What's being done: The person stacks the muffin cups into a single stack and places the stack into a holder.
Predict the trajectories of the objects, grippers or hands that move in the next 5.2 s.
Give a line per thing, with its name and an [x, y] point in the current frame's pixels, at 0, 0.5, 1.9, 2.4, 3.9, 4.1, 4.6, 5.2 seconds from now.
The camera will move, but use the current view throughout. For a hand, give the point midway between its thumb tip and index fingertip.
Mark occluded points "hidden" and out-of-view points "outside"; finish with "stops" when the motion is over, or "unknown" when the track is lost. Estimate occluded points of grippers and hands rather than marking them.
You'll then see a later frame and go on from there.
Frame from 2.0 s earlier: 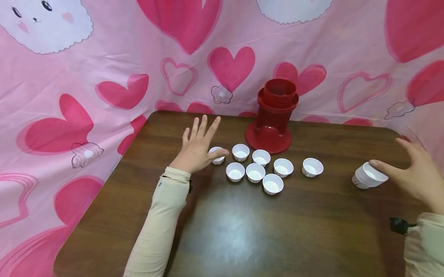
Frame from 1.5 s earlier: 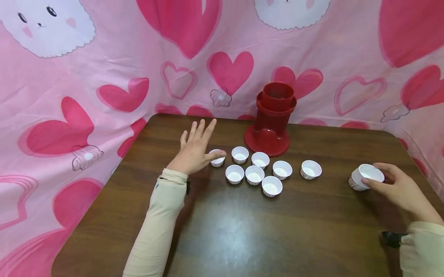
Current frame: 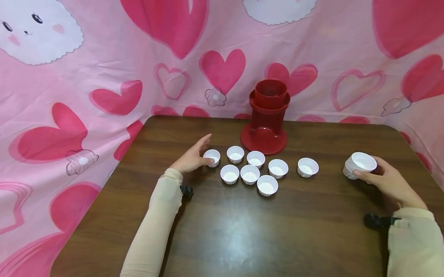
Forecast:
white paper muffin cup: [212, 158] [213, 158] [214, 150] [215, 147] [234, 141] [238, 141] [249, 143] [264, 143]
left hand: [212, 148] [217, 153] [215, 150] [217, 146] [236, 140] [241, 140] [253, 142] [267, 141]

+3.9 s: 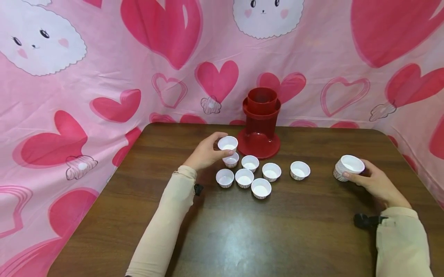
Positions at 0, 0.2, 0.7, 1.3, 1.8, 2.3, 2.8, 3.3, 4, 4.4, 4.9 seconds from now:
white paper muffin cup: [228, 145] [231, 144] [242, 146] [256, 145] [265, 147] [275, 147] [284, 149] [295, 150] [309, 150] [313, 150] [318, 150]
left hand: [230, 144] [235, 144] [246, 146] [259, 144] [269, 146] [279, 147] [288, 148] [300, 149] [314, 149] [317, 149] [323, 148]

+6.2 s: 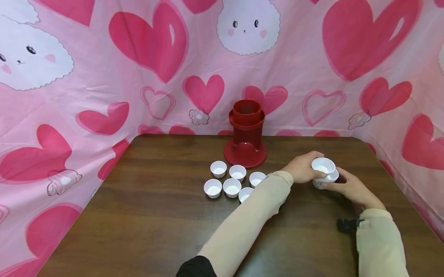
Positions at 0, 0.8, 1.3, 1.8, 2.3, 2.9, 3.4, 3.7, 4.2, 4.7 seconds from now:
left hand: [329, 166] [333, 170] [327, 176] [310, 176] [290, 176] [253, 172] [220, 177] [214, 184] [214, 188] [217, 190]

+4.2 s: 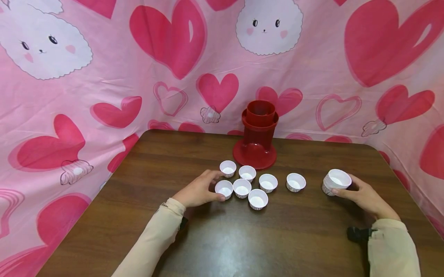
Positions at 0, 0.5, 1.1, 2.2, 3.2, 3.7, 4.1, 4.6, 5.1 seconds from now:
white paper muffin cup: [224, 189] [224, 189] [224, 189] [229, 179] [236, 176] [240, 175] [243, 175] [247, 174] [254, 173]
left hand: [225, 188] [227, 190] [227, 189] [232, 179] [239, 176] [243, 174] [246, 175] [251, 174] [257, 174]

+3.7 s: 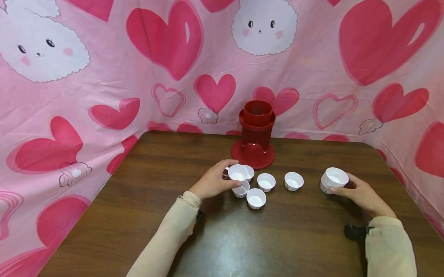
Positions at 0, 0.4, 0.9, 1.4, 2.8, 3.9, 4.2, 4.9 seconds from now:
white paper muffin cup: [238, 175] [241, 175] [245, 174] [251, 173] [269, 171] [289, 169] [291, 168] [309, 164]
left hand: [240, 174] [244, 174] [248, 174] [255, 173] [272, 171] [293, 169] [296, 167] [314, 164]

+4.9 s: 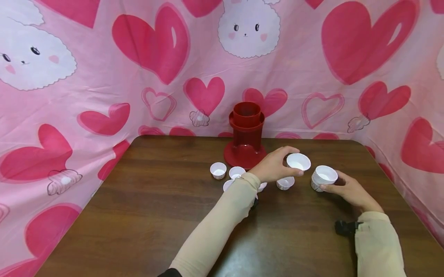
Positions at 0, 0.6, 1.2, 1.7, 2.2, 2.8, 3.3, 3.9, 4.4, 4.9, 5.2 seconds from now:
white paper muffin cup: [298, 163] [310, 163] [324, 169] [327, 170] [328, 170] [326, 174] stops
left hand: [302, 163] [315, 163] [329, 169] [333, 171] [334, 170] [331, 175] [322, 182] [307, 194] [269, 183] [229, 164] [223, 162]

